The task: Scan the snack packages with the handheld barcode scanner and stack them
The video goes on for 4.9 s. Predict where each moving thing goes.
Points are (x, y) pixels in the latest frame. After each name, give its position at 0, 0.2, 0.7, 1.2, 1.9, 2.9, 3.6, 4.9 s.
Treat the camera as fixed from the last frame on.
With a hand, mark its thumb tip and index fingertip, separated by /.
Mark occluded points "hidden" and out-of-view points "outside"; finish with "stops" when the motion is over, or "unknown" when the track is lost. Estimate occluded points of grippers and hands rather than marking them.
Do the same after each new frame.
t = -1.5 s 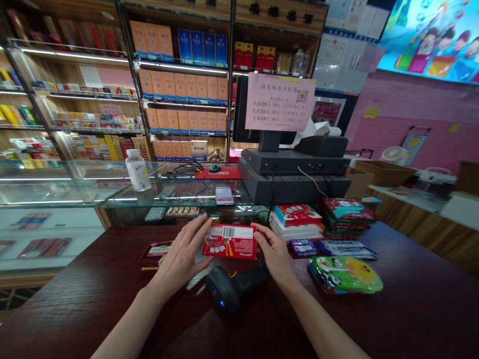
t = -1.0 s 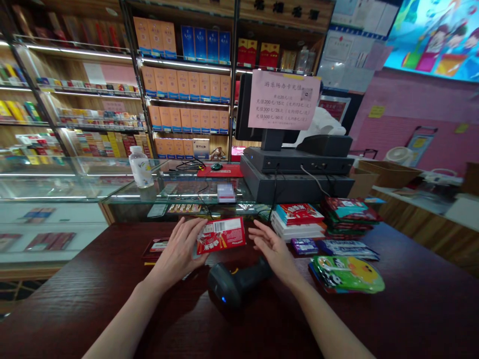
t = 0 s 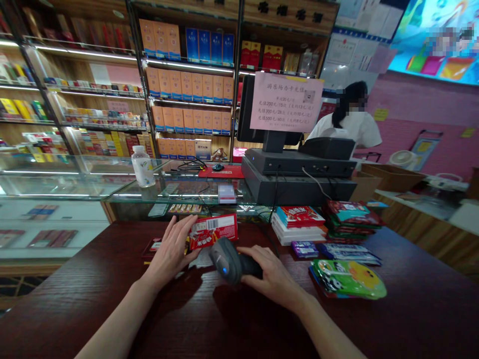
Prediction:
black handheld barcode scanner: (233, 262) (238, 254) (241, 251) (234, 277) (231, 286) stops
red chocolate snack box: (213, 231) (213, 232) (212, 231) (213, 230) (226, 237) (236, 231) (211, 217) (178, 227)
left hand: (197, 244)/(198, 218) (197, 243)/(199, 218) (196, 241)/(198, 218) (196, 242)/(197, 218) (206, 249)/(209, 224) (210, 237)/(209, 234) (192, 226)/(188, 213) (160, 221)/(162, 226)
right hand: (243, 279)/(237, 252) (245, 272)/(240, 248) (248, 269)/(244, 250) (246, 291)/(236, 263) (260, 241)/(256, 228) (263, 242)/(254, 229) (235, 240)/(235, 217) (194, 214)/(192, 224)

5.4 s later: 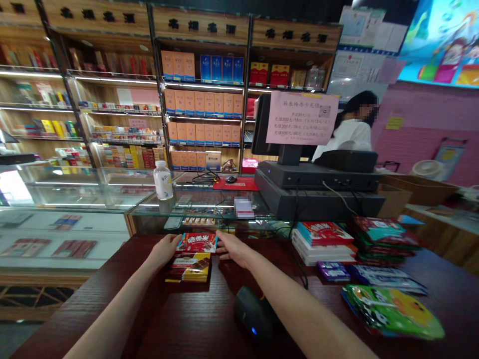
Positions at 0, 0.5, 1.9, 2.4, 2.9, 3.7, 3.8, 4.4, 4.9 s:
right hand: (214, 229)/(210, 239) (222, 233)/(218, 240) (214, 234)/(210, 244) (214, 236)/(208, 245) (228, 239)/(222, 245) (333, 241)/(321, 237) (338, 241)/(325, 237) (355, 248)/(351, 228) (350, 248)/(343, 226)

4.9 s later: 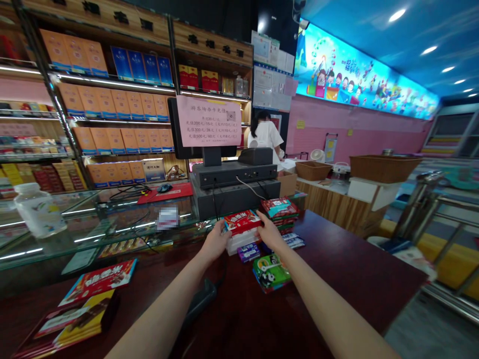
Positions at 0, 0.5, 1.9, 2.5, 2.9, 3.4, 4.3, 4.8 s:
black handheld barcode scanner: (198, 302) (198, 302) (198, 302) (198, 302) (198, 302) (198, 302) (179, 308) (188, 277)
red chocolate snack box: (243, 221) (238, 224) (175, 250) (179, 262) (175, 264) (165, 266) (149, 260) (150, 262)
left hand: (232, 231)/(228, 219) (224, 238)/(224, 225) (142, 279)/(135, 253) (154, 286)/(144, 253) (146, 288)/(133, 251) (140, 294)/(136, 257) (128, 288)/(114, 259) (129, 288)/(119, 263)
right hand: (259, 229)/(256, 212) (256, 232)/(253, 215) (201, 256)/(199, 238) (202, 254)/(204, 239) (197, 255)/(199, 239) (197, 256)/(198, 239) (186, 319)/(170, 293) (184, 300)/(184, 269)

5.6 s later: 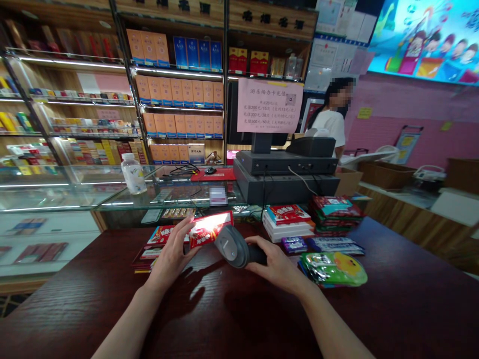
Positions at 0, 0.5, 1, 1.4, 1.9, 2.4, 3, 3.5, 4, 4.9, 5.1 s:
black handheld barcode scanner: (239, 249) (233, 278) stops
red chocolate snack box: (210, 228) (211, 228) (214, 228) (227, 237) (229, 234) (231, 227) (208, 220) (176, 224) (171, 230) stops
left hand: (198, 245)/(195, 224) (198, 244)/(194, 224) (199, 245)/(196, 224) (211, 254)/(212, 232) (209, 246)/(203, 221) (211, 236)/(209, 224) (180, 219)/(182, 220) unknown
right hand: (245, 266)/(243, 246) (247, 292)/(234, 269) (250, 269)/(238, 249) (252, 238)/(248, 224) (254, 235)/(251, 228) (257, 232)/(254, 228) (227, 227)/(226, 215) (195, 220)/(197, 213) (192, 218)/(191, 221) (184, 220)/(188, 224) (184, 220)/(188, 224)

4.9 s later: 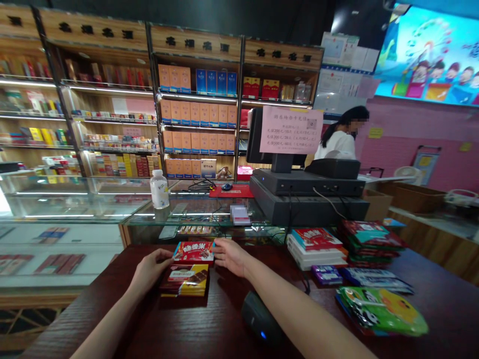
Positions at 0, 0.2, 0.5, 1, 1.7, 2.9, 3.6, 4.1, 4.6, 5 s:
red chocolate snack box: (316, 239) (316, 239) (316, 239) (316, 239) (316, 239) (313, 238) (316, 244) (282, 249) (261, 249) (262, 250)
left hand: (175, 259)/(172, 259) (176, 259)/(173, 259) (175, 259)/(173, 258) (174, 248)/(174, 247) (241, 241)/(241, 236) (308, 252)/(304, 232) (306, 258)/(307, 251) (271, 260)/(271, 254) (243, 263)/(243, 252) (242, 269)/(243, 254)
right hand: (211, 240)/(214, 243) (212, 240)/(214, 243) (212, 239)/(214, 244) (225, 238)/(226, 241) (276, 242)/(271, 242) (327, 238)/(324, 226) (331, 251)/(323, 246) (307, 263)/(295, 254) (287, 263)/(277, 248) (292, 268)/(282, 249)

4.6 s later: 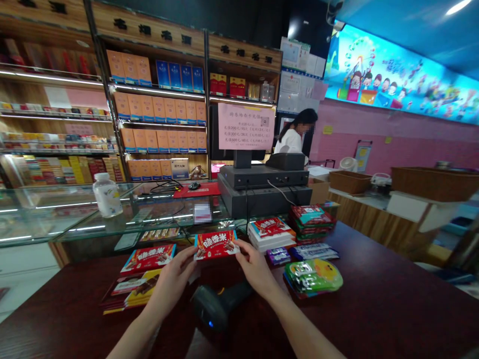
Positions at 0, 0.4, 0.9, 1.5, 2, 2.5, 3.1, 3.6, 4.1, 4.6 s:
red chocolate snack box: (216, 244) (217, 245) (215, 246) (217, 245) (218, 246) (218, 251) (220, 260) (214, 262) (209, 260) (200, 254)
left hand: (195, 261)/(199, 249) (194, 267)/(198, 252) (192, 268)/(196, 255) (194, 268)/(197, 254) (195, 270)/(199, 256) (193, 267)/(197, 256) (195, 263)/(191, 246) (194, 277)/(192, 241) (191, 276)/(192, 242) (183, 270)/(184, 242)
right hand: (238, 253)/(231, 241) (242, 257)/(234, 241) (245, 258)/(235, 241) (246, 257)/(236, 241) (246, 258)/(237, 243) (245, 252)/(240, 245) (242, 248)/(241, 247) (236, 251)/(234, 248) (237, 254)/(233, 241) (244, 304)/(228, 274)

